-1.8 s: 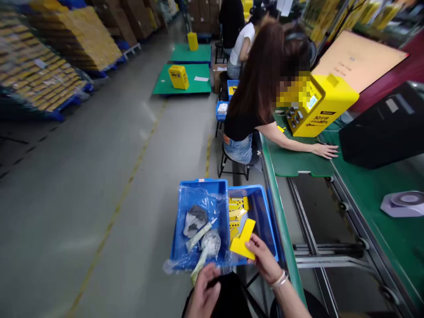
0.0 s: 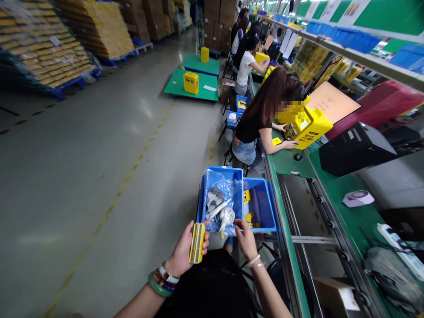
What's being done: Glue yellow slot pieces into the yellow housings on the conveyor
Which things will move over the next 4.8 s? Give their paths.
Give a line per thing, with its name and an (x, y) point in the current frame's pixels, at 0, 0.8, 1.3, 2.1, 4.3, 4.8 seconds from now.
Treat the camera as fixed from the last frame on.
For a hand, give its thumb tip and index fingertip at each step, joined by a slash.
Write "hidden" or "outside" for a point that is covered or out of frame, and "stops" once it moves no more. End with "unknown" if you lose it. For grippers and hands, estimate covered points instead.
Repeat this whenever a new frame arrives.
yellow slot piece: (195, 243) (188, 239) (194, 235) (200, 219) (181, 222) (192, 221)
yellow slot piece: (199, 243) (193, 239) (199, 235) (206, 220) (191, 218) (201, 217)
large white glue tube: (223, 226) (229, 227) (238, 223) (257, 227) hidden hidden
left hand: (199, 222)/(209, 223) (192, 223)/(203, 222) (198, 219)/(208, 221) (203, 203)/(211, 207) (166, 215)/(192, 204) (179, 212)/(202, 205)
right hand: (236, 227)/(233, 223) (227, 232)/(230, 235) (243, 226)/(241, 233) (257, 239)/(252, 228) unknown

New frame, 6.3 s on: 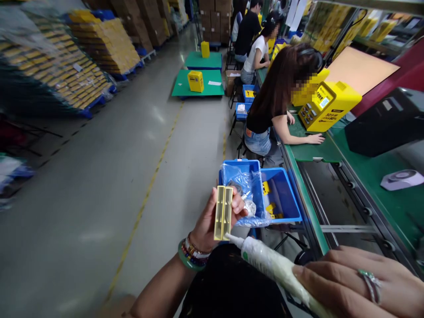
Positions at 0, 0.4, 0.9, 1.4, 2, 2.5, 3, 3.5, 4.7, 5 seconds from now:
yellow slot piece: (219, 213) (220, 222) (227, 222) (233, 221) (222, 212) (227, 219) (226, 221) (220, 214) (224, 211) (225, 213)
yellow slot piece: (227, 213) (228, 220) (235, 221) (241, 223) (229, 214) (235, 218) (234, 220) (227, 212) (230, 209) (231, 211)
large white glue tube: hidden hidden hidden hidden (312, 234) (296, 246) (271, 247) (280, 249) (271, 243) (271, 240)
left hand: (216, 187)/(234, 195) (211, 199)/(232, 206) (219, 205)/(239, 211) (229, 203)/(247, 214) (222, 188)/(236, 195) (223, 194)/(236, 196) (216, 197)/(232, 201) (210, 195)/(224, 196) (215, 194)/(227, 192) (214, 194)/(227, 192)

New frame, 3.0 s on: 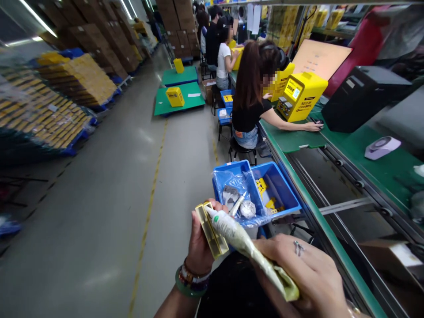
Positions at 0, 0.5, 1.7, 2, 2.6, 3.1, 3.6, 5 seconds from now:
yellow slot piece: (208, 231) (201, 226) (204, 222) (205, 223) (218, 226) (214, 235) (203, 221) (209, 221)
yellow slot piece: (216, 228) (207, 222) (210, 218) (211, 220) (225, 222) (222, 230) (213, 217) (218, 216)
large white glue tube: (246, 247) (242, 249) (240, 245) (242, 241) (269, 227) (259, 240) (247, 256) (244, 261)
left hand: (194, 210)/(212, 210) (186, 210)/(204, 206) (190, 207)/(206, 203) (190, 208)/(206, 202) (207, 203)/(220, 200) (199, 214)/(215, 207) (196, 222)/(213, 211) (203, 227)/(218, 215)
right hand: (262, 267)/(250, 256) (267, 270)/(241, 236) (256, 248)/(245, 246) (257, 251)/(245, 243) (278, 236)/(279, 244) unknown

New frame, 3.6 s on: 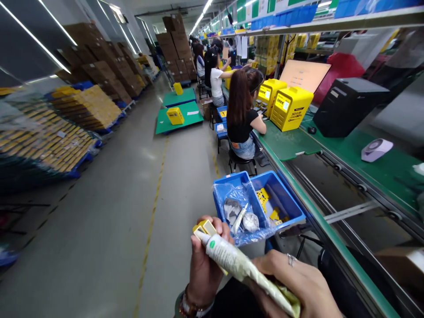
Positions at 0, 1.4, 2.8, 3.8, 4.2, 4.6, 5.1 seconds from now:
yellow slot piece: (201, 235) (206, 234) (207, 238) (214, 255) (233, 255) (268, 265) outside
yellow slot piece: (210, 231) (214, 229) (214, 235) (221, 252) (240, 255) (276, 268) outside
large white glue tube: (244, 269) (239, 273) hidden (253, 231) (254, 226) stops
left hand: (193, 236)/(210, 225) (199, 240)/(215, 229) (203, 224)/(210, 222) (209, 238)/(217, 237) (231, 234)/(240, 237) (268, 244)/(276, 252) outside
right hand: (253, 282)/(251, 279) (265, 270)/(252, 282) unknown

